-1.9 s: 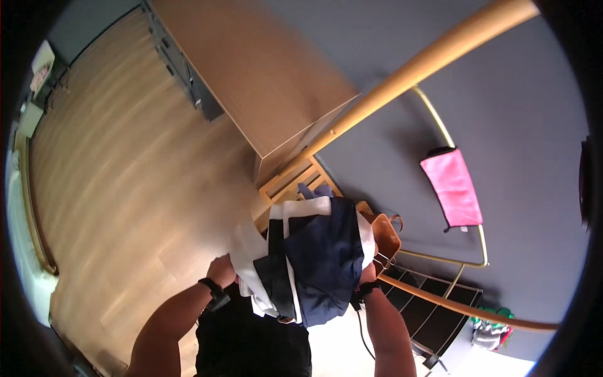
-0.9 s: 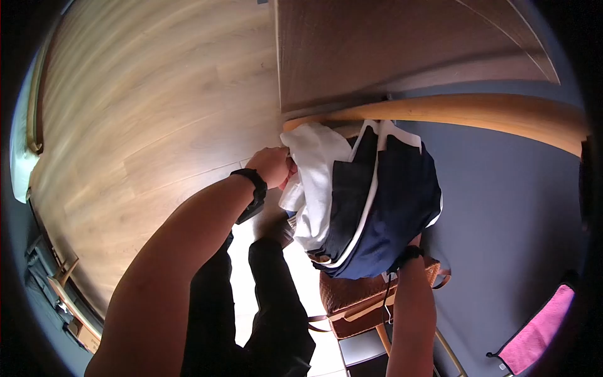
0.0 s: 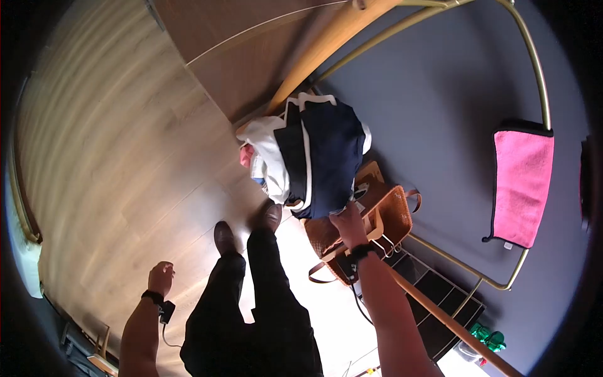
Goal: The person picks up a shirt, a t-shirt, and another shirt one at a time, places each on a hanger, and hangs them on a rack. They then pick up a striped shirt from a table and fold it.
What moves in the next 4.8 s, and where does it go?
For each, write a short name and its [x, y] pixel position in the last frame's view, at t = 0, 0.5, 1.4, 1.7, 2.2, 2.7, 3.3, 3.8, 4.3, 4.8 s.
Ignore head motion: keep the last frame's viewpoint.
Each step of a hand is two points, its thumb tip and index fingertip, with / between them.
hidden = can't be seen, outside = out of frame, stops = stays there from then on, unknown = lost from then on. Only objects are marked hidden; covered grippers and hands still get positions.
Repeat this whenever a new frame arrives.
navy collared shirt: [334, 156] [334, 156] [343, 142] [349, 147] [340, 144] [345, 136] [366, 228] [410, 322] [420, 358] [412, 375]
cream t-shirt: [308, 156] [308, 156] [318, 151] [325, 159] [312, 157] [320, 132] [336, 187] [451, 294] [486, 340] [485, 362]
black shirt: [292, 156] [292, 156] [305, 158] [309, 165] [298, 164] [311, 144] [408, 144] [424, 256] [506, 303] [532, 334]
white shirt with striped trim: [267, 154] [267, 154] [267, 154] [267, 154] [267, 154] [277, 149] [349, 147] [491, 268] [536, 326] hidden
left hand: [169, 266]/[172, 267] [169, 306]/[172, 306] [206, 341]/[209, 339] [203, 339]/[206, 337] [208, 347]/[212, 346] [215, 356]/[218, 354] [201, 353]/[204, 351] [182, 342]/[184, 339] [196, 356]/[197, 345] outside/[241, 376]
right hand: [331, 214]/[341, 198] [359, 207]/[362, 206] [333, 198]/[354, 176] [352, 205]/[363, 182] [311, 203]/[349, 178] [308, 187]/[338, 163] [422, 198]/[409, 194] [479, 320]/[478, 302] [493, 359]/[495, 342] [500, 369]/[505, 355]

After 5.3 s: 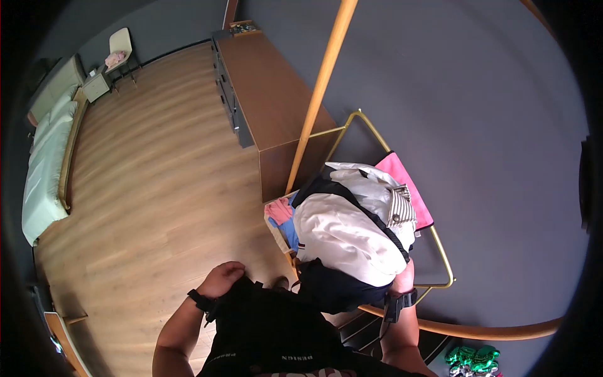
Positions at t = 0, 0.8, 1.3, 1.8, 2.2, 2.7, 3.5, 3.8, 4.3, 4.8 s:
navy collared shirt: [334, 287] [230, 193] [232, 137] [237, 98] [248, 83] [260, 55] [267, 50] [269, 27] [216, 14] [195, 32]
cream t-shirt: [344, 238] [222, 199] [195, 120] [235, 104] [242, 86] [259, 60] [286, 83] [273, 87] stops
black shirt: [344, 195] [201, 132] [191, 52] [238, 52] [247, 33] [256, 13] [284, 105] stops
white shirt with striped trim: [382, 196] [241, 118] [244, 41] [278, 47] [284, 31] [309, 11] [312, 100] stops
left hand: [242, 272]/[244, 270] [235, 196]/[248, 199] [203, 80]/[218, 80] [215, 87]/[228, 90] [221, 93]/[239, 113] [247, 36]/[260, 39] [271, 46]/[267, 51] [270, 29]/[272, 32] [196, 1]/outside [177, 24]/[182, 23]
right hand: [398, 248]/[386, 237] [254, 137]/[249, 134] [244, 48]/[247, 43] [273, 49]/[261, 47] [282, 38]/[272, 35] [299, 13]/[292, 11] [276, 121]/[289, 121] [265, 93]/[275, 76] [273, 113]/[277, 101] [266, 118]/[273, 109]

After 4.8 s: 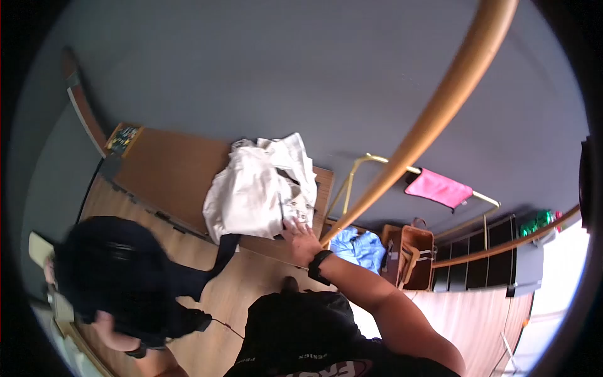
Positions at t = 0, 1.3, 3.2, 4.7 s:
navy collared shirt: [122, 273] [444, 327] outside [424, 368]
wooden hanger: hidden hidden [410, 265] [466, 285]
left hand: [101, 306]/[93, 278] [422, 326]/[422, 310] outside [414, 376]/[407, 376]
right hand: [290, 247]/[282, 229] [468, 329]/[467, 321] [402, 277]/[400, 279] [474, 286]/[467, 285]

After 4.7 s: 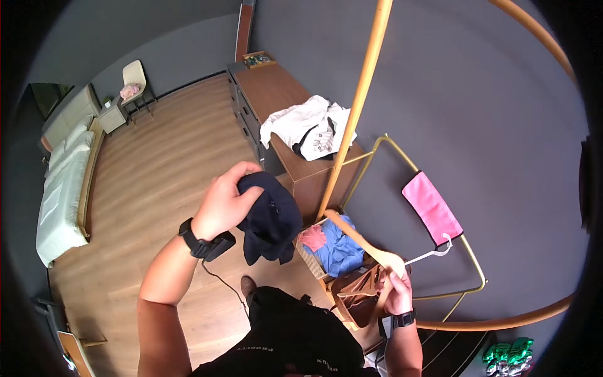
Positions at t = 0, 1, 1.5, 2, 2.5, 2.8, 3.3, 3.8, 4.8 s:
navy collared shirt: [270, 217] [304, 233] [304, 240] [320, 258] [331, 262] [330, 260] [330, 253] [328, 264] [285, 264]
wooden hanger: [386, 261] [431, 230] [395, 235] [401, 253] [408, 262] [415, 260] [419, 259] [411, 270] [394, 269]
left hand: [257, 189]/[258, 171] [300, 172]/[310, 155] [282, 170]/[294, 146] [275, 179]/[285, 162] [284, 179]/[289, 170] [291, 183]/[291, 174] [295, 189]/[298, 180] [300, 200]/[312, 201] [264, 191]/[271, 181]
right hand: [394, 272]/[389, 266] [408, 246]/[420, 219] [384, 246]/[386, 229] [394, 264]/[398, 253] [403, 274]/[408, 265] [413, 273]/[420, 263] [414, 274]/[422, 266] [410, 284]/[411, 269] [390, 279]/[388, 261]

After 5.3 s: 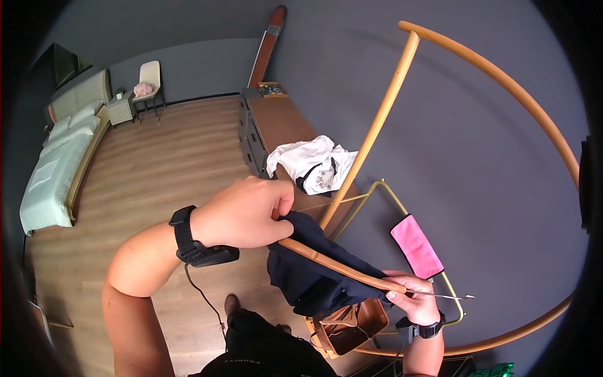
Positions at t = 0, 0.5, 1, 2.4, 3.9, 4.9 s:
navy collared shirt: [316, 269] [312, 279] [322, 288] [322, 256] [397, 210] [397, 210]
wooden hanger: [388, 286] [376, 291] [388, 270] [365, 181] [443, 108] [443, 108]
left hand: [279, 222]/[280, 211] [297, 226]/[298, 218] [342, 266]/[337, 242] [297, 188]/[302, 171] [177, 278]/[179, 279] [172, 269]/[173, 272]
right hand: [387, 295]/[385, 281] [378, 296]/[375, 284] [396, 275]/[391, 265] [415, 266]/[407, 265] [320, 206]/[330, 192] [307, 168]/[309, 168]

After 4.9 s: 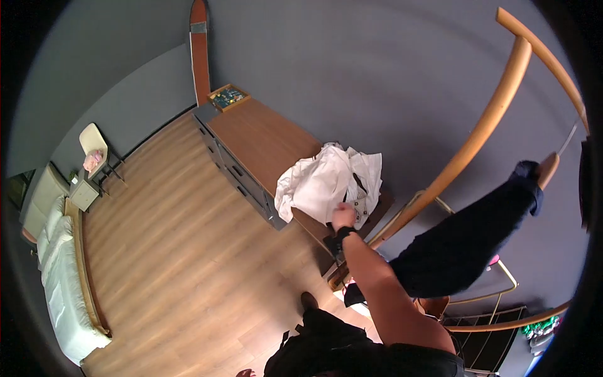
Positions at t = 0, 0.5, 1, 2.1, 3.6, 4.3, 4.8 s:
cream t-shirt: [316, 184] [305, 182] [292, 180] [291, 233] [299, 363] outside [382, 367]
black shirt: [337, 218] [337, 218] [337, 218] [324, 178] [322, 217] stops

